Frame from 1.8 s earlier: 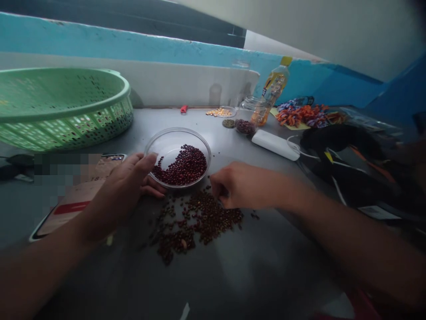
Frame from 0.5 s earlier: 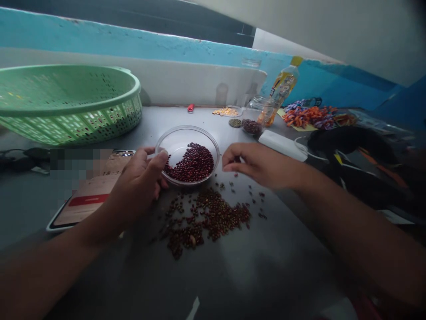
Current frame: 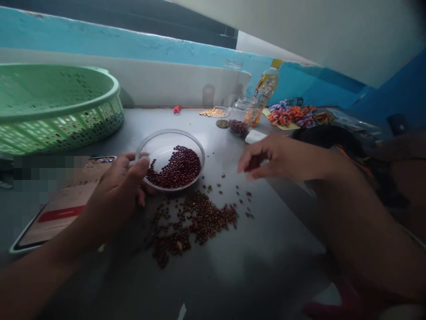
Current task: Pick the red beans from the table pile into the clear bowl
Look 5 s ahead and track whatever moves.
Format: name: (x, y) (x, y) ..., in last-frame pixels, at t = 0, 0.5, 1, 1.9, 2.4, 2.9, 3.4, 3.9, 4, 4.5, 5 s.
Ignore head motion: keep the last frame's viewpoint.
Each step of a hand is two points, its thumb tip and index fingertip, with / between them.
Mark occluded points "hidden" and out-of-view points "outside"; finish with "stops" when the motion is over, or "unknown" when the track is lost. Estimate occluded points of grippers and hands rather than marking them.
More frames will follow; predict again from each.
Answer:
right hand: (239, 179)/(237, 175) (248, 197)/(251, 198) (194, 151)/(188, 152) (237, 193)/(239, 195) (204, 155)/(205, 155) (224, 178)/(225, 180) (194, 166)/(187, 164) (239, 202)/(239, 205) (247, 197)/(243, 201) (258, 208)/(261, 204) (243, 183)/(245, 182)

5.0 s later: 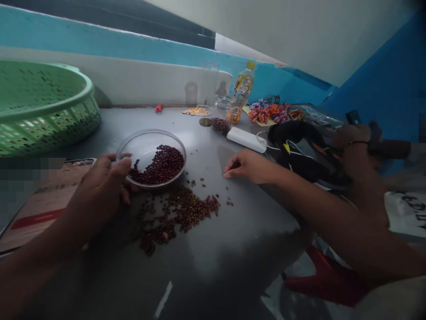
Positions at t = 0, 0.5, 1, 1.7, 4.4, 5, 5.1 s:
right hand: (224, 176)/(226, 176) (244, 180)/(246, 180) (249, 183)/(248, 183) (200, 175)/(199, 179) (206, 208)/(201, 209) (200, 187)/(194, 185) (199, 183)/(193, 182)

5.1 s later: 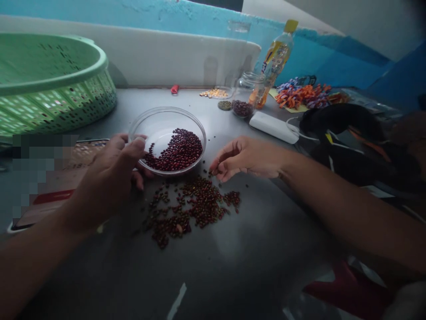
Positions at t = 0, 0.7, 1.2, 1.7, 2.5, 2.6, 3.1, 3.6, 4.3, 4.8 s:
right hand: (218, 173)/(211, 171) (217, 171)/(204, 167) (211, 166)/(204, 164) (200, 185)/(194, 183) (223, 211)/(207, 201) (218, 210)/(204, 201) (206, 187)/(200, 190) (208, 183)/(194, 179) (210, 215)/(194, 205) (205, 202)/(198, 211)

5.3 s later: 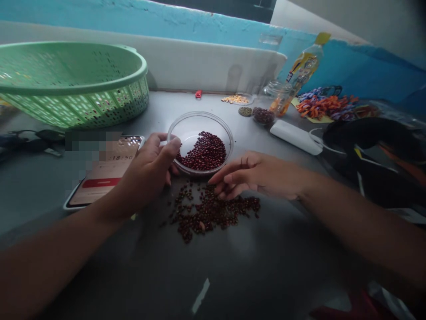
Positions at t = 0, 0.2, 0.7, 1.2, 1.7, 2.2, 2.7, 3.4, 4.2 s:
right hand: (222, 186)/(212, 186) (221, 194)/(207, 186) (228, 191)/(213, 190) (200, 188)/(197, 178) (222, 212)/(213, 213) (220, 196)/(212, 198) (218, 188)/(206, 186) (206, 147)/(202, 143) (245, 201)/(241, 204)

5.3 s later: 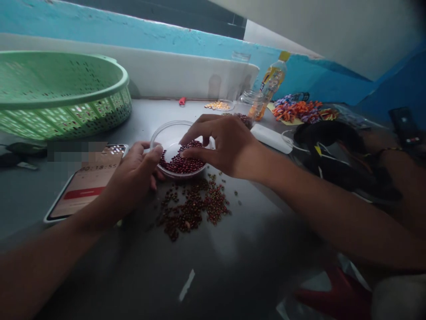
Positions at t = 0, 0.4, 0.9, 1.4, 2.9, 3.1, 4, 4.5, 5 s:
right hand: (187, 154)/(184, 147) (222, 213)/(211, 203) (207, 197)/(199, 197) (204, 193)/(200, 189) (204, 219)/(197, 212) (202, 211)/(199, 212) (199, 198)/(191, 192) (197, 199)/(197, 197) (193, 217)/(193, 224)

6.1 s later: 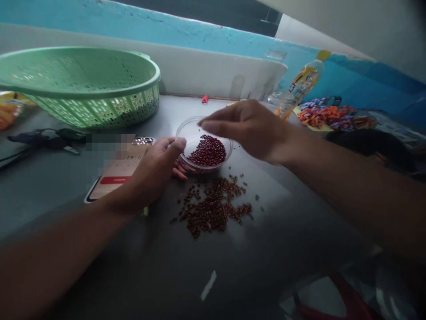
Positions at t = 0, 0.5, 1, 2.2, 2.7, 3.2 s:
clear plastic bowl: (204, 145) (203, 143) (204, 143) (201, 142) (167, 117) (168, 115)
left hand: (191, 140)/(188, 148) (188, 139)/(186, 147) (189, 139)/(186, 147) (185, 137)/(183, 144) (166, 127)/(152, 127) (160, 118)/(157, 123)
right hand: (210, 124)/(208, 130) (215, 214)/(206, 203) (214, 201)/(209, 202) (207, 111)/(202, 122) (214, 175)/(205, 148) (190, 146)/(180, 134)

